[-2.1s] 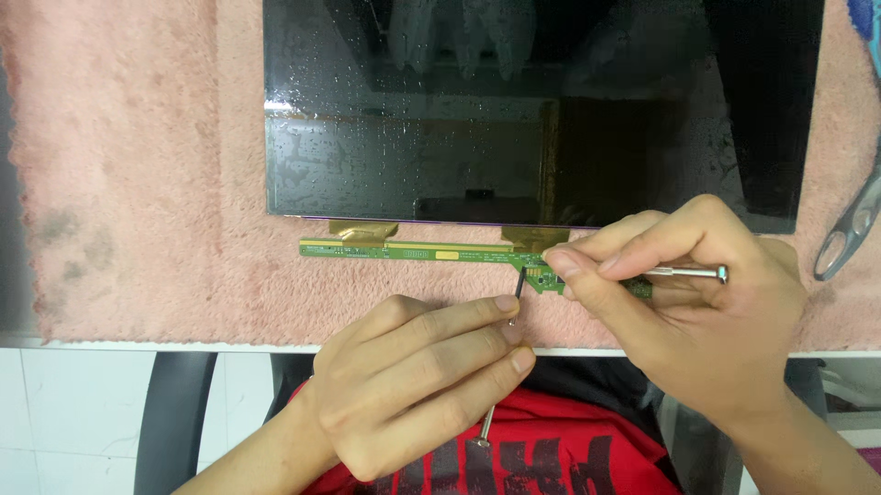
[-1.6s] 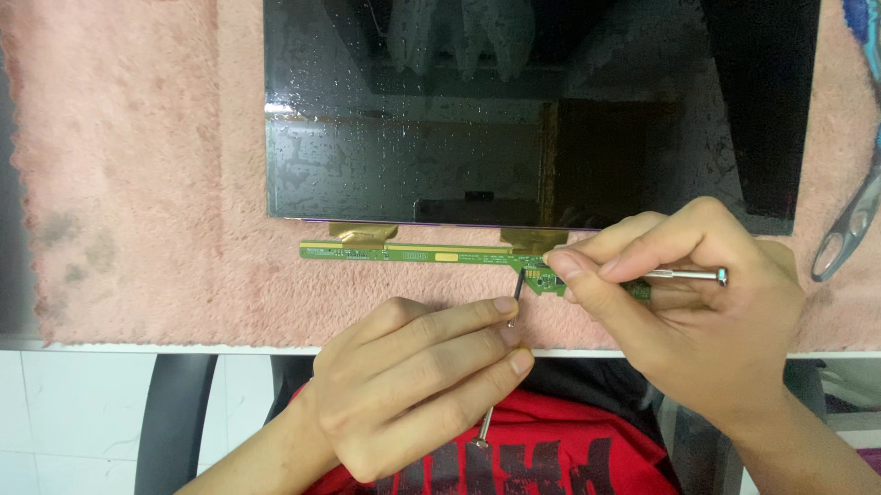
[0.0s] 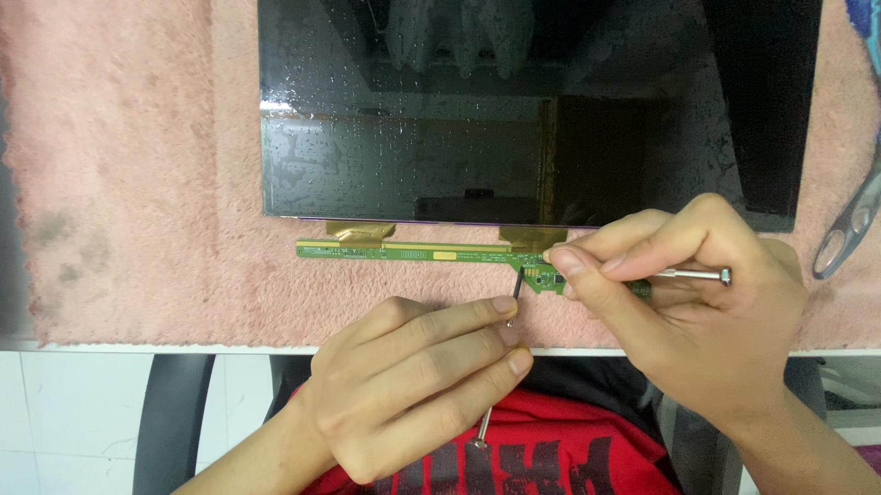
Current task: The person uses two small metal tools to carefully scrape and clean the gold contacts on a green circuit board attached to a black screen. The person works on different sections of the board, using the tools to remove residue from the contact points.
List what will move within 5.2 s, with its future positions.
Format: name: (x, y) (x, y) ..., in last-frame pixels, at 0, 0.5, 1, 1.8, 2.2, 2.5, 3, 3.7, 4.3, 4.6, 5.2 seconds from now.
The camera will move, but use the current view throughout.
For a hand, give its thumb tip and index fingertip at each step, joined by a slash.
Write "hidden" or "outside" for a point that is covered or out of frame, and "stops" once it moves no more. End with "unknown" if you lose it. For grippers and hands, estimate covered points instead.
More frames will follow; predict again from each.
silver precision screwdriver with black tip: (501, 356) (503, 356) (505, 358) (527, 359) (528, 356) (528, 358) (529, 357) (533, 358) stops
silver precision screwdriver: (644, 272) (659, 263) (614, 224) (575, 217) (567, 221) (559, 228) (588, 214) (572, 219) (562, 227) (580, 212) (565, 226)
left hand: (486, 387)/(520, 360) (490, 378)/(523, 359) (486, 383)/(532, 352) (517, 376)/(554, 353) (511, 384)/(553, 351) (500, 389)/(552, 348) (495, 390)/(546, 348) (504, 392)/(554, 352) (504, 395)/(553, 346) (508, 392)/(551, 352) (510, 393)/(554, 355)
right hand: (560, 263)/(626, 272) (573, 253)/(639, 263) (545, 240)/(605, 208) (534, 244)/(542, 207) (534, 245)/(532, 222) (530, 239)/(534, 255) (541, 236)/(554, 246) (533, 240)/(557, 261) (534, 239)/(538, 260) (541, 238)/(564, 260) (537, 245)/(552, 266)

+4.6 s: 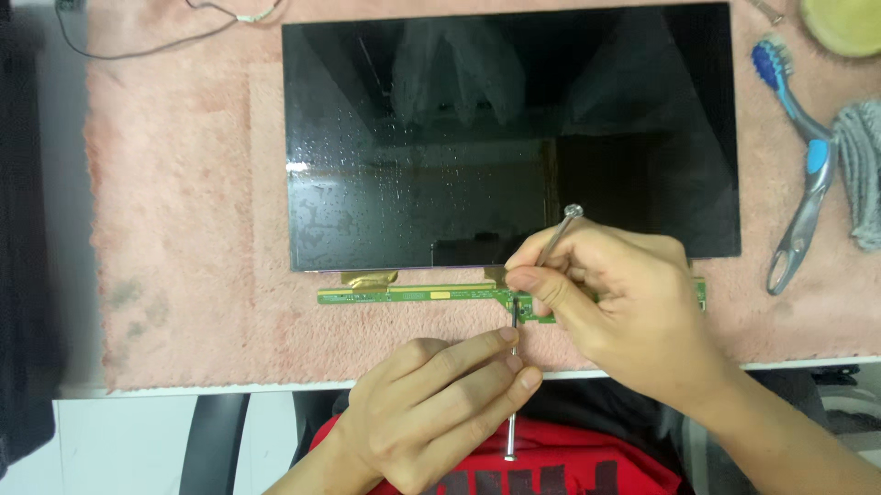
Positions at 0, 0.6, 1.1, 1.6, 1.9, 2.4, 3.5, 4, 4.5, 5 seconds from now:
silver precision screwdriver with black tip: (512, 380) (514, 380) (456, 358) (447, 310) (453, 311) (453, 312) (456, 313) (458, 315) stops
silver precision screwdriver: (544, 253) (533, 265) (618, 286) (610, 296) (603, 304) stops
left hand: (491, 406)/(529, 372) (494, 407)/(531, 374) (481, 354)/(475, 332) (474, 324)/(463, 301) (474, 320)/(464, 299) (472, 319)/(464, 301) (476, 317)/(469, 302) (478, 318)/(471, 304) stops
right hand: (515, 276)/(535, 293) (511, 282)/(526, 299) (545, 309)/(552, 283) (561, 304)/(587, 284) (551, 303)/(582, 293) (547, 302)/(576, 294) (552, 297)/(578, 290) (551, 301)/(578, 292) (547, 305)/(572, 298) (554, 303)/(579, 296)

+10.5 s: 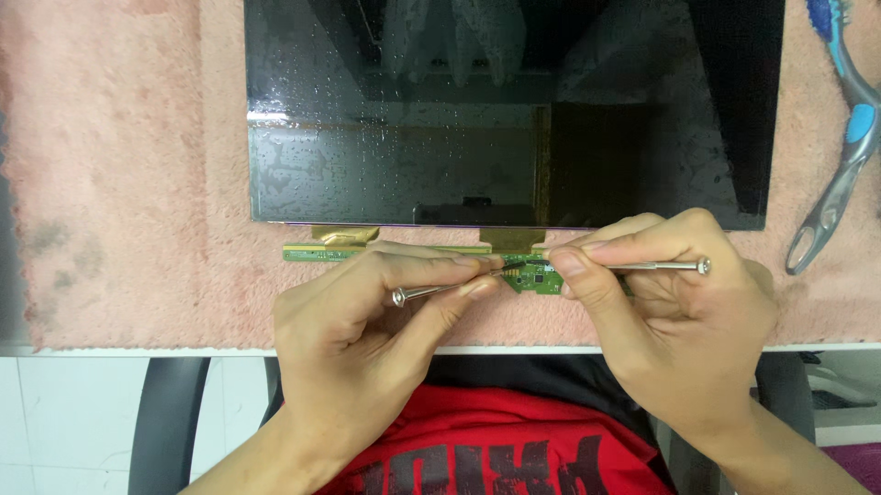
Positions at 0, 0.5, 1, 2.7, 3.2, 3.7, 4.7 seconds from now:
silver precision screwdriver with black tip: (458, 282) (458, 281) (457, 281) hidden hidden hidden (529, 431)

